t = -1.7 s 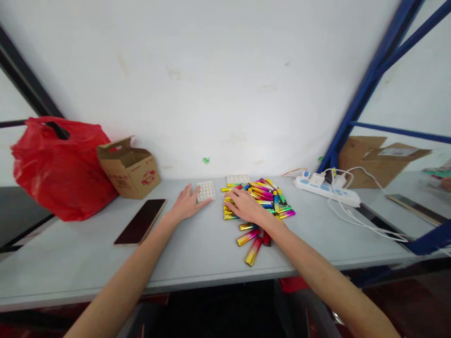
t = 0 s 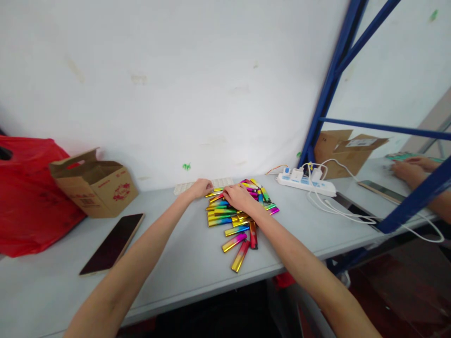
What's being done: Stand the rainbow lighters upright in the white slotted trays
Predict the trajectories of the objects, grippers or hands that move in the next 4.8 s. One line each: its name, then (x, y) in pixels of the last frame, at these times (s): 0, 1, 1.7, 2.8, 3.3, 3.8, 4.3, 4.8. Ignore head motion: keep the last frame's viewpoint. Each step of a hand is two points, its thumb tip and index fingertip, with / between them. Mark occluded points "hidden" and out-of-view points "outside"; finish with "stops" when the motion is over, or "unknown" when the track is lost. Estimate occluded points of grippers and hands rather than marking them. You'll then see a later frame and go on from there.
white slotted tray: (221, 183) (187, 229) (192, 219) (192, 226) (188, 227) (192, 226) stops
red and gold lighter: (240, 256) (236, 241) (210, 184) (199, 203) (188, 214) (184, 212) stops
magenta and gold lighter: hidden hidden hidden hidden hidden hidden (232, 201) (215, 189)
left hand: (213, 190)/(212, 192) (179, 242)/(170, 247) (188, 230)/(187, 210) (185, 242)/(185, 221) (185, 241)/(186, 220) (185, 241)/(184, 222) stops
right hand: (223, 193)/(224, 194) (235, 246)/(231, 242) (203, 179)/(206, 185) (193, 201)/(197, 207) (185, 213)/(191, 215) (208, 199)/(206, 199) (235, 205)/(229, 206) (208, 186)/(212, 193)

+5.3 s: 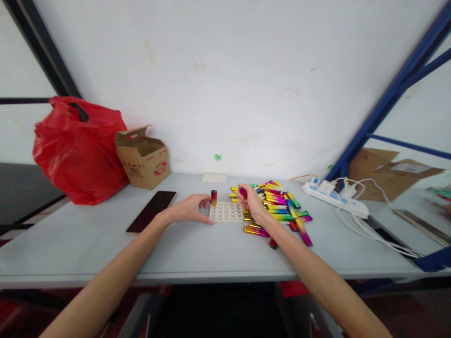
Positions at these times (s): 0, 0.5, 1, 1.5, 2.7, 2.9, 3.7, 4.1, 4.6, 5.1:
magenta and gold lighter: (243, 193) (238, 196) (230, 193) (219, 200) (213, 198) stops
red and gold lighter: hidden hidden hidden hidden (246, 187) (245, 181) (241, 194) (237, 194) (218, 202) (215, 203)
right hand: (239, 183)/(244, 198) (234, 186)/(239, 201) (230, 187)/(223, 194) (217, 198)/(219, 200) (244, 190)/(242, 190) (245, 182)/(243, 181) (236, 185)/(242, 199) (236, 183)/(229, 196) (218, 201)/(218, 200) (213, 203)/(215, 201)

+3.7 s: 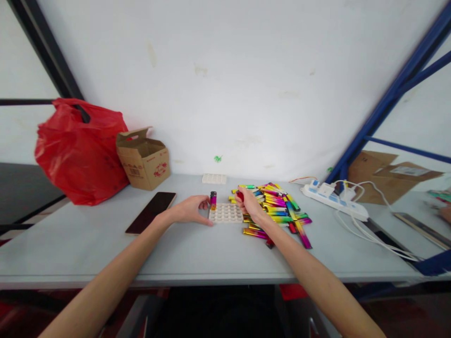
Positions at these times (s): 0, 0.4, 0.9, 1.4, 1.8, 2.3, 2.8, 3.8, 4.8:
red and gold lighter: (240, 196) (236, 196) (217, 204) (215, 204) (213, 203) (213, 203) (213, 203) (213, 203) hidden
green and gold lighter: hidden hidden (246, 188) (246, 188) (246, 186) (247, 185) (246, 187) (237, 192) (217, 208)
right hand: (236, 187)/(242, 201) (236, 185)/(229, 198) (218, 203)/(218, 201) (213, 205)/(215, 202) (241, 187)/(238, 186) (250, 187)/(247, 184) (248, 176)/(245, 179) (232, 189)/(233, 198) (220, 206)/(227, 210)

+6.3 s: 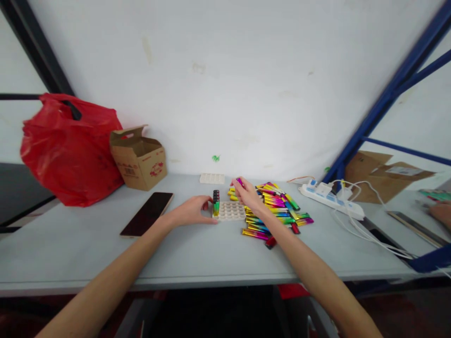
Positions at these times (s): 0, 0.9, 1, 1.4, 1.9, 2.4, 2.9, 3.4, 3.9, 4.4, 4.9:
magenta and gold lighter: (240, 185) (238, 197) (238, 195) (226, 209) (216, 210) (214, 210) (208, 208) (208, 208) (212, 212) stops
silver and gold lighter: hidden hidden hidden hidden hidden hidden (257, 200) (248, 186) (245, 195) (243, 197) (233, 193)
right hand: (233, 179)/(234, 187) (231, 194)/(235, 204) (230, 192)/(233, 200) (222, 199)/(229, 208) (214, 213)/(221, 214) (259, 196)/(249, 192) (254, 205)/(253, 202) (248, 185)/(245, 186) (240, 186)/(238, 193) (241, 189)/(246, 203) (232, 193)/(231, 196)

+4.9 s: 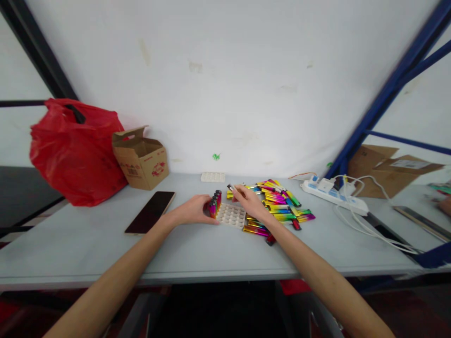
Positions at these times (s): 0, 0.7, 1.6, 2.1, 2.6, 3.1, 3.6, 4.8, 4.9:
silver and gold lighter: (233, 191) (226, 197) (225, 199) (225, 199) (225, 199) (225, 199) (225, 199) hidden hidden
silver and gold lighter: hidden hidden (251, 194) (251, 184) (247, 186) (246, 191) (244, 192) (224, 202) (224, 202)
right hand: (232, 191)/(231, 193) (225, 203)/(222, 196) (250, 193)/(249, 194) (246, 185)/(247, 185) (245, 181)/(245, 189) (240, 187)/(246, 197) (237, 188)/(244, 199) (235, 190)/(236, 195) (244, 188)/(242, 186)

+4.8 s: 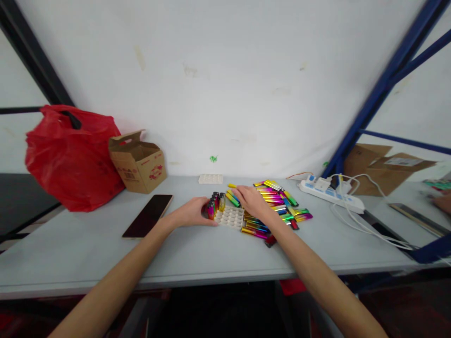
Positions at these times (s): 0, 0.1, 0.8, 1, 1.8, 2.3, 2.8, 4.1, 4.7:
silver and gold lighter: (234, 186) (234, 186) (241, 190) (243, 189) (244, 184) (240, 190) (242, 189) (220, 207) (220, 207)
blue and gold lighter: hidden hidden hidden hidden hidden hidden hidden (256, 199) (247, 189)
right hand: (233, 192)/(234, 197) (242, 189)/(240, 187) (247, 194)/(244, 188) (246, 192)/(244, 185) (250, 175)/(247, 179) (235, 187)/(231, 192) (235, 187)/(237, 194) (256, 198)/(254, 198) (246, 188)/(247, 188)

